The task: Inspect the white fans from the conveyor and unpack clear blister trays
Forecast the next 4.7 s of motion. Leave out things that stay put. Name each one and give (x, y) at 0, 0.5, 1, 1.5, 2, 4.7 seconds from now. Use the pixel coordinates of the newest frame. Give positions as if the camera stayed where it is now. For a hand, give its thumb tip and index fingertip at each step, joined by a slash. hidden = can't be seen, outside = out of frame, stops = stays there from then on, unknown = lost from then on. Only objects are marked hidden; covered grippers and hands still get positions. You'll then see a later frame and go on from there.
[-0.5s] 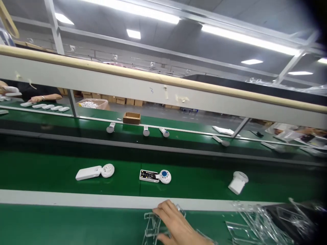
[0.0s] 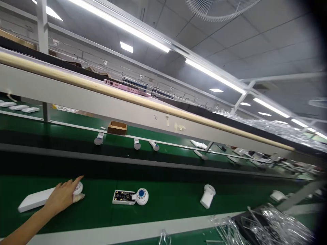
white handheld fan: (50, 196) outside outside outside outside (83, 223)
white handheld fan: (131, 197) (131, 197) (131, 197) (131, 197) (131, 197) outside
left hand: (84, 192)/(84, 176) (89, 202)/(96, 195) (125, 223)/(126, 216) outside outside/(135, 243) (132, 216)/(131, 210)

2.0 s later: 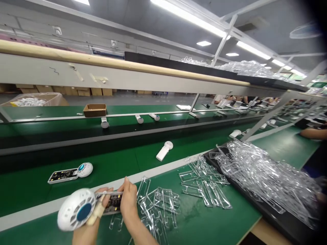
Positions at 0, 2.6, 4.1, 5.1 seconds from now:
white handheld fan: (92, 206) (23, 191) hidden hidden
white handheld fan: (71, 174) (100, 208) (121, 209) (116, 151)
white handheld fan: (165, 150) (165, 150) (165, 150) (85, 169)
left hand: (110, 192)/(105, 191) (82, 174)/(89, 171) unknown

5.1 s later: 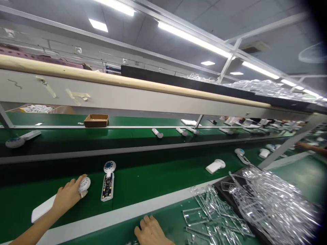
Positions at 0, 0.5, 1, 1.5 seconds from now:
white handheld fan: (60, 199) outside outside hidden
left hand: (85, 187)/(86, 175) (74, 200)/(83, 186) (91, 220)/(102, 198) outside/(104, 206)
right hand: (139, 233)/(139, 231) (119, 235)/(122, 202) outside/(121, 223) outside/(134, 241)

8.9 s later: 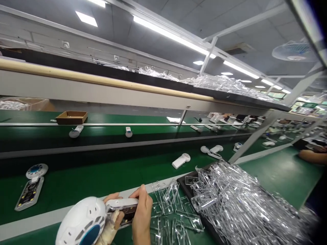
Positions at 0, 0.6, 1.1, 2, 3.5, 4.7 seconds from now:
white handheld fan: hidden (96, 169) outside stops
left hand: (123, 202)/(118, 195) (100, 170)/(97, 173) outside outside outside outside
right hand: (143, 183)/(131, 201) (125, 170)/(125, 176) outside/(107, 216) outside outside outside

